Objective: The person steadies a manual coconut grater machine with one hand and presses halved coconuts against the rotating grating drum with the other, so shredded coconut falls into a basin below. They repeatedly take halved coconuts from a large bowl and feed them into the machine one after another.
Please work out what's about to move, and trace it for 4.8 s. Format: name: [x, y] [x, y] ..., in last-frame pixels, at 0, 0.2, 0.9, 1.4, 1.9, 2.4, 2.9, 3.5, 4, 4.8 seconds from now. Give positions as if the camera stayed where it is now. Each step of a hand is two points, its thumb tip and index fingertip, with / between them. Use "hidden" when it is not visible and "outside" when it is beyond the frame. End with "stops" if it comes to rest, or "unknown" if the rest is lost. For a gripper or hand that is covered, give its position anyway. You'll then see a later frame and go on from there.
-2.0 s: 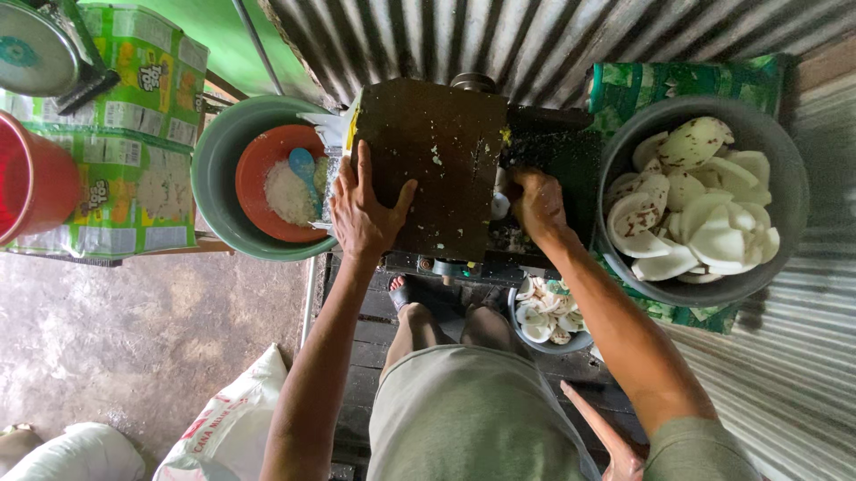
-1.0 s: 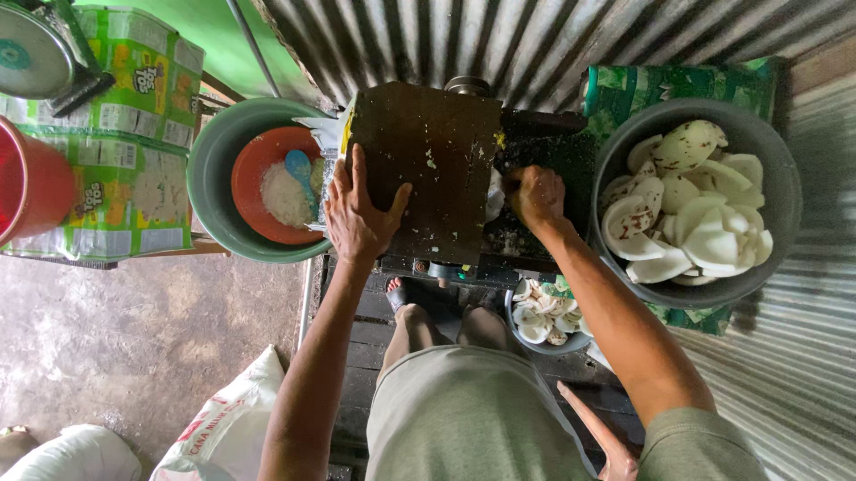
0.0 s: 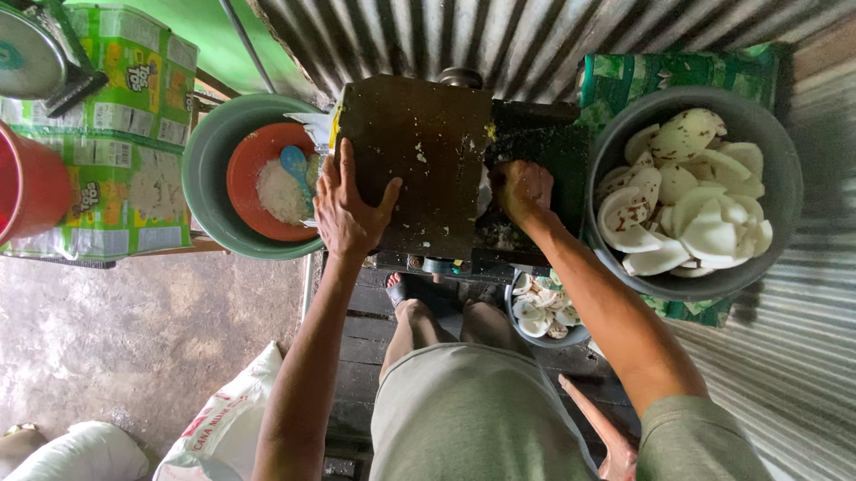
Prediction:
large speckled coconut piece: [622, 216] [622, 216] [622, 216] [622, 216] [611, 215] [634, 200] [566, 172] [507, 182] [502, 186] [498, 192]
left hand: [399, 181]/[339, 137] [397, 182]/[337, 137] [389, 179]/[328, 137] [385, 182]/[326, 137] [381, 183]/[323, 139] [383, 180]/[325, 137] [391, 177]/[331, 135] [398, 180]/[337, 137] stops
right hand: [499, 171]/[499, 174] [492, 176]/[487, 174] [485, 172]/[483, 176] [490, 172]/[481, 180] [611, 250]/[603, 233] [663, 199]/[658, 186] [605, 179]/[605, 148] [518, 195]/[527, 157] [517, 187]/[523, 162] [495, 206]/[510, 179]

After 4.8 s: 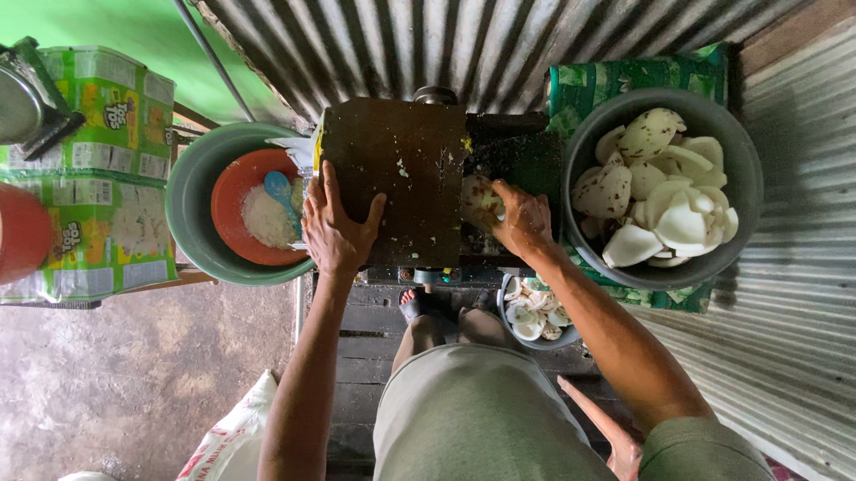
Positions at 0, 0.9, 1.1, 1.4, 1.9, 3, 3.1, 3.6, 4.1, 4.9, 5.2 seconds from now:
large speckled coconut piece: [481, 200] [483, 195] [482, 193] [483, 193] [482, 192] [480, 196] [480, 196] [481, 196] [483, 194] [501, 192] [483, 190]
right hand: [479, 215]/[491, 187] [483, 205]/[489, 178] [486, 200]/[490, 178] [482, 199]/[485, 178] [486, 200]/[489, 187] [491, 209]/[490, 189] [488, 206]/[490, 188] [485, 201]/[491, 189] [483, 199]/[485, 185] [513, 197]/[513, 175] [483, 201]/[486, 180]

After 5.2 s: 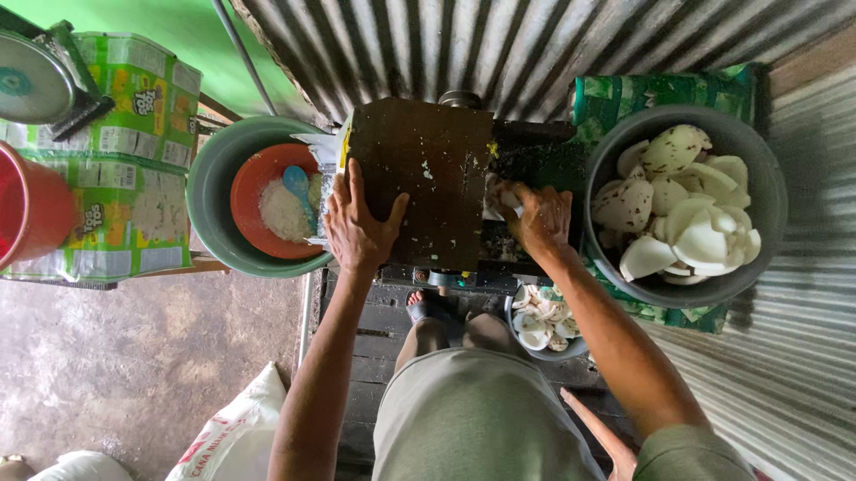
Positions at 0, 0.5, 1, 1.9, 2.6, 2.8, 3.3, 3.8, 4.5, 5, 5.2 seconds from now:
right hand: [499, 208]/[503, 187] [499, 209]/[497, 192] [502, 207]/[505, 195] [516, 218]/[508, 202] [516, 207]/[511, 201] [516, 207]/[510, 199] [511, 204]/[505, 197] [507, 201]/[499, 193] stops

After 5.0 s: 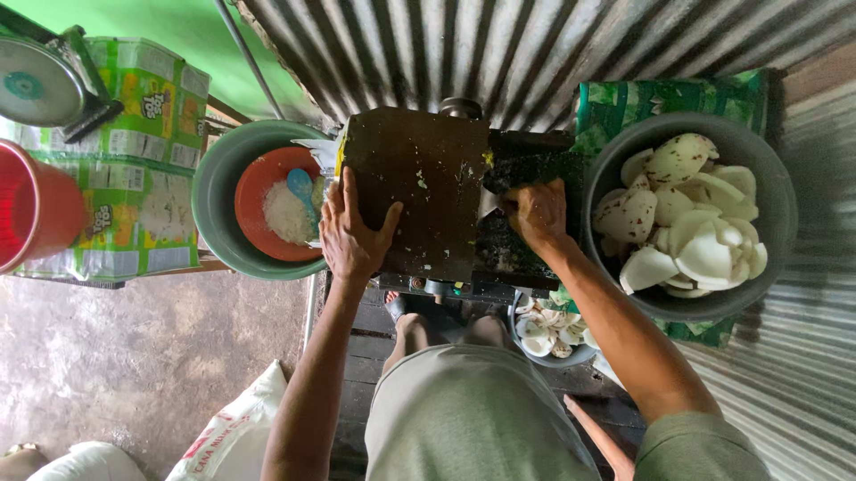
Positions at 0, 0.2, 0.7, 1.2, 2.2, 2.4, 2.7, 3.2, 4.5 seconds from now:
curved white coconut piece: [646, 270] [646, 270] [646, 270] [646, 270] [646, 270] [646, 270] [630, 277] [677, 240] [501, 216]
left hand: [399, 205]/[341, 166] [400, 207]/[342, 168] [399, 206]/[341, 167] [399, 205]/[340, 166] [383, 206]/[327, 167] [382, 206]/[326, 166] [382, 205]/[326, 165] [390, 205]/[334, 164] [397, 204]/[340, 164]
right hand: [504, 203]/[501, 201] [504, 204]/[503, 201] [508, 207]/[499, 203] [499, 209]/[495, 210] [506, 205]/[504, 197] [599, 234]/[617, 224] [601, 272]/[642, 231] [699, 247]/[716, 201] [507, 222]/[512, 204]

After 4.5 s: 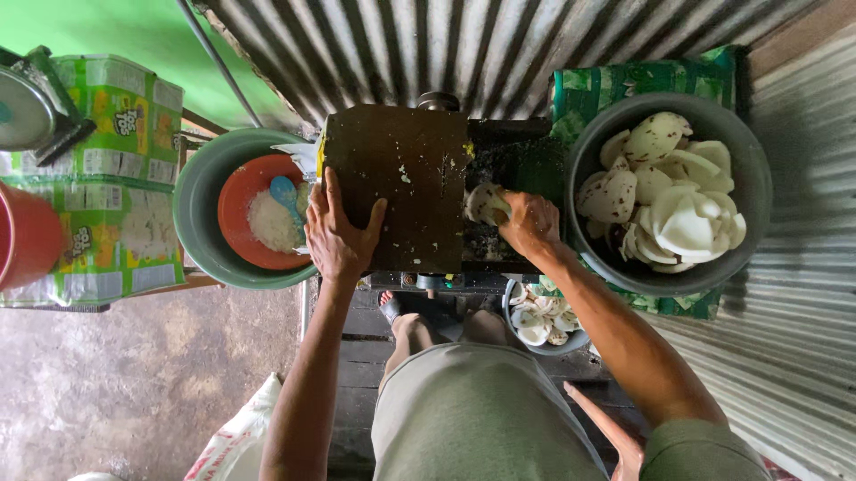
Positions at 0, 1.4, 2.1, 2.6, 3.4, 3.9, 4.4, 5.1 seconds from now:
curved white coconut piece: [487, 204] [479, 200] [484, 180] [479, 180] [475, 193] stops
right hand: [495, 213]/[498, 195] [475, 207]/[486, 204] [510, 188]/[498, 171] [503, 194]/[498, 186] [494, 202]/[482, 189] [497, 205]/[491, 194] [496, 208]/[490, 201] [486, 199]/[483, 193]

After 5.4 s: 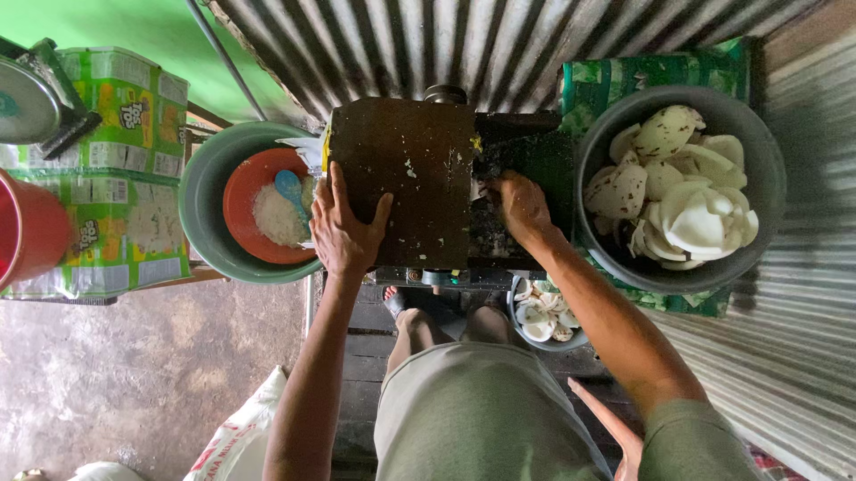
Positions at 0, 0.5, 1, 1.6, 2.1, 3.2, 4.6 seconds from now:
brown-spotted coconut piece: [617, 191] [617, 191] [617, 191] [617, 191] [601, 192] [535, 200] [497, 194]
left hand: [390, 197]/[328, 162] [390, 197]/[328, 162] [389, 198]/[326, 163] [378, 201]/[318, 165] [367, 201]/[307, 164] [383, 195]/[324, 160] [389, 196]/[329, 161]
right hand: [503, 186]/[498, 191] [498, 196]/[487, 188] [494, 177]/[492, 179] [505, 179]/[498, 171] [599, 199]/[618, 162] [544, 197]/[546, 157] [505, 192]/[498, 167]

